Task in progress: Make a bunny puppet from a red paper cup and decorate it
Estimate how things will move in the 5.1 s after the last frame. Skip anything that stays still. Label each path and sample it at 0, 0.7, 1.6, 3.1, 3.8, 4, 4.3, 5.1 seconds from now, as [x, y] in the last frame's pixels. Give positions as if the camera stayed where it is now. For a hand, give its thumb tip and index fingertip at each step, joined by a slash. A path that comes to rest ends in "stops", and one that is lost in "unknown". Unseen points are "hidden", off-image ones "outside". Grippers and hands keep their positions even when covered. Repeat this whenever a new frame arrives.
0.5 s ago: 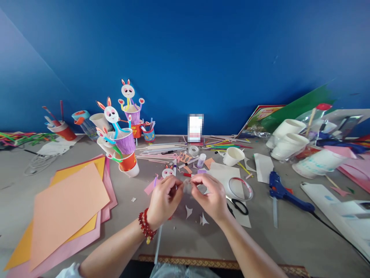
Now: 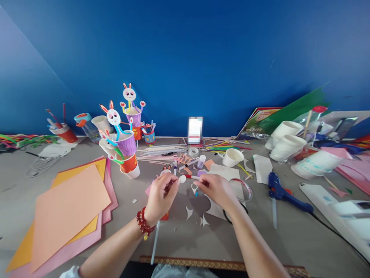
red paper cup bunny puppet: [166, 201] [166, 201] [166, 201] [180, 198] stops
small white paper paw with red center: [183, 179] [186, 183] [186, 184] [198, 180] stops
left hand: [178, 181]/[178, 188] [184, 181]/[182, 191] [168, 197]/[157, 176] [182, 204]/[167, 171] stops
right hand: [197, 181]/[202, 188] [195, 186]/[192, 188] [188, 182]/[191, 185] [199, 177]/[205, 181] [197, 176]/[203, 181] [196, 176]/[202, 181] [196, 177]/[201, 182] [194, 176]/[197, 181]

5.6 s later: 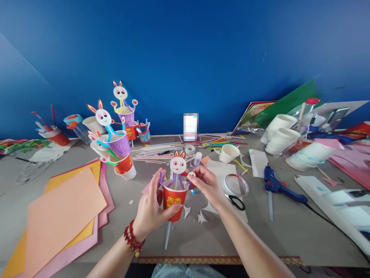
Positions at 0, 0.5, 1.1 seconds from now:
red paper cup bunny puppet: [175, 195] [175, 196] [164, 194]
small white paper paw with red center: [191, 176] [191, 176] [177, 173]
left hand: [178, 201]/[161, 171] [178, 202]/[160, 170] [164, 195]/[149, 173]
right hand: [189, 174]/[192, 179] [188, 174]/[191, 180] [197, 167]/[195, 171]

